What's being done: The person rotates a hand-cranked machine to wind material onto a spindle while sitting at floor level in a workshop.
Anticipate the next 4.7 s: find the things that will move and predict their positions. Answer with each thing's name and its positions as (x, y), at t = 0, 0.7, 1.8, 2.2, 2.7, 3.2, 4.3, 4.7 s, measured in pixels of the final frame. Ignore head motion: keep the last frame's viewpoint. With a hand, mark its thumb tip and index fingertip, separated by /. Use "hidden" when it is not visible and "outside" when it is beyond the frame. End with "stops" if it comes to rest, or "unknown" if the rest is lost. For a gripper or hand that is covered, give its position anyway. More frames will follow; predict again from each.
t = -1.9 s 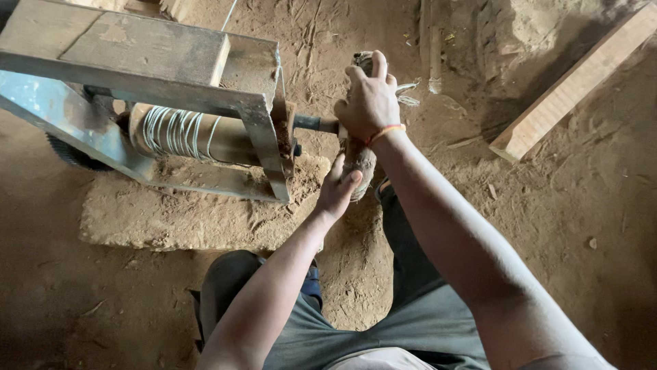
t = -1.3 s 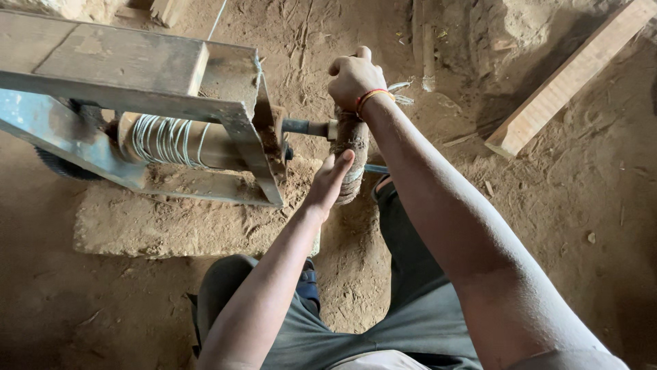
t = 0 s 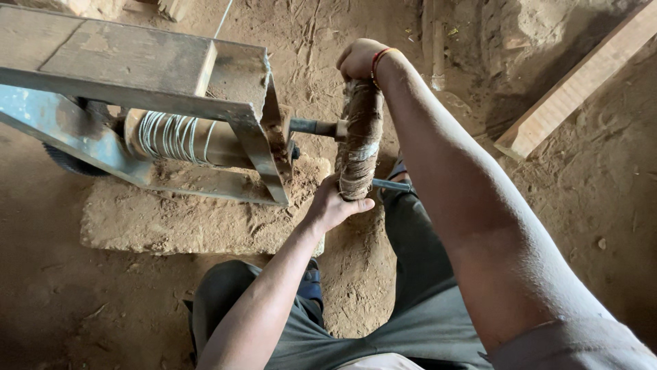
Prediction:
left hand: (373, 205)/(364, 184) (361, 182)/(362, 180) (361, 173)/(366, 175) (362, 158)/(361, 176) (332, 159)/(330, 163) (332, 158)/(331, 146) (337, 165)/(343, 170) (340, 163)/(347, 167)
right hand: (349, 78)/(336, 69) (346, 78)/(334, 68) (344, 107)/(356, 65) (346, 92)/(352, 59) (348, 88)/(353, 57) (347, 92)/(350, 60) (346, 77)/(348, 55) (347, 77)/(345, 61)

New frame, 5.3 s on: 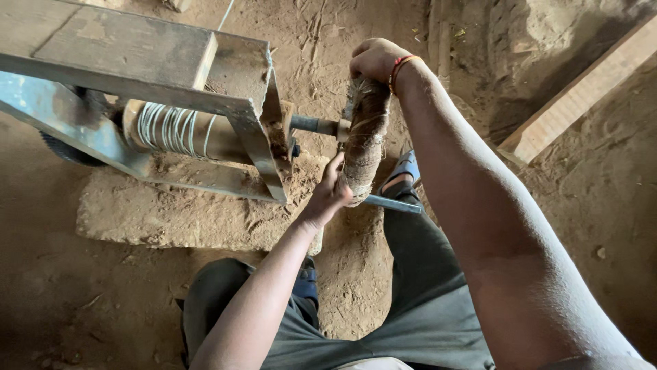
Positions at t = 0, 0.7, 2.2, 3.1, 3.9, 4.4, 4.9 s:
left hand: (357, 190)/(343, 157) (359, 183)/(339, 157) (361, 159)/(349, 154) (363, 210)/(344, 168) (369, 205)/(360, 183) (369, 204)/(356, 177) (372, 206)/(358, 171)

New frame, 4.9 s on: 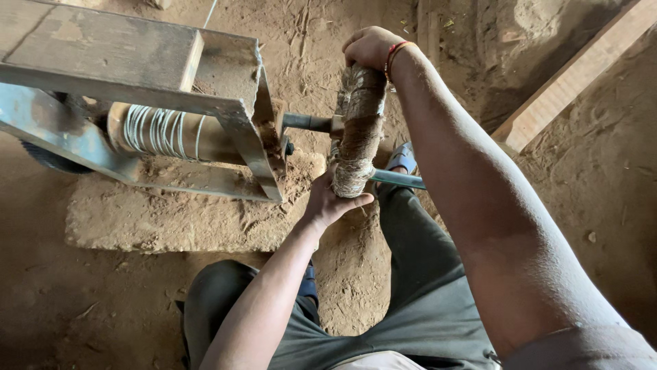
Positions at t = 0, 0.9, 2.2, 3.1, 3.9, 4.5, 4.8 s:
left hand: (373, 200)/(357, 165) (375, 184)/(359, 159) (358, 204)/(335, 159) (334, 188)/(326, 143) (345, 172)/(334, 156) (343, 163)/(357, 157) (341, 152)/(359, 163)
right hand: (349, 63)/(341, 55) (350, 80)/(353, 48) (346, 71)/(343, 50) (345, 66)/(338, 53) (351, 63)/(352, 65) (390, 87)/(407, 89) (391, 74)/(406, 77)

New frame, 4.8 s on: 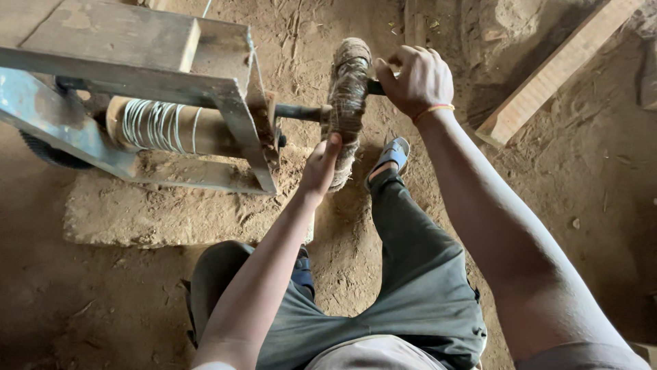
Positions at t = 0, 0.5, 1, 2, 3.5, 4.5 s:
left hand: (333, 140)/(351, 152) (389, 205)/(384, 191) (554, 352)/(559, 295) (604, 352)/(608, 299) (352, 207)/(338, 177) (348, 198)/(342, 157)
right hand: (378, 63)/(394, 67) (380, 46)/(398, 62) (381, 42)/(398, 57) (377, 37)/(392, 51) (374, 37)/(390, 49) (371, 36)/(385, 48)

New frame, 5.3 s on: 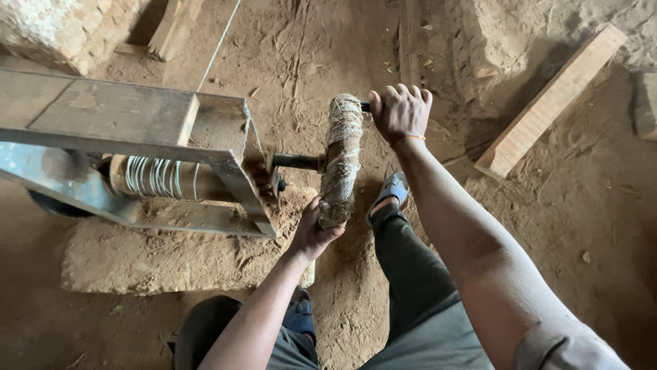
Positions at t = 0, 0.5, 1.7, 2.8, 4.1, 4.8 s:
left hand: (343, 231)/(341, 197) (349, 213)/(346, 216) (338, 206)/(344, 195) (341, 217)/(344, 189) (339, 215)/(348, 216) (342, 198)/(343, 217)
right hand: (372, 94)/(385, 100) (372, 93)/(381, 108) (372, 100)/(380, 115) (368, 106)/(377, 120) (368, 132)/(372, 134) (374, 142)/(377, 148)

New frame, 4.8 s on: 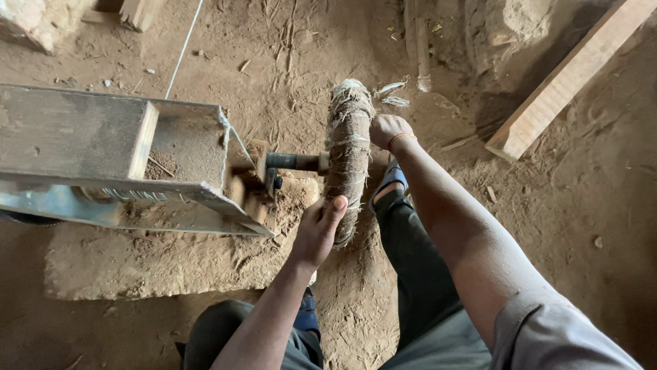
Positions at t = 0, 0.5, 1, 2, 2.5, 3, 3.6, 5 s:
cloth-wrapped crank wheel with handle: (348, 160) (340, 155) (333, 156) (333, 154) (333, 153) (329, 156) stops
left hand: (337, 206)/(339, 223) (395, 170)/(348, 110) (347, 137)/(349, 83) (345, 110)/(339, 80) (346, 99)/(339, 82) (348, 142)/(343, 89) (341, 157)/(341, 102) (341, 90)/(334, 101)
right hand: (375, 127)/(378, 133) (356, 119)/(362, 130) (355, 145)/(365, 137) (347, 166)/(357, 159) (347, 171)/(357, 167) (348, 171)/(356, 166) (348, 181)/(355, 174) (344, 200)/(351, 192)

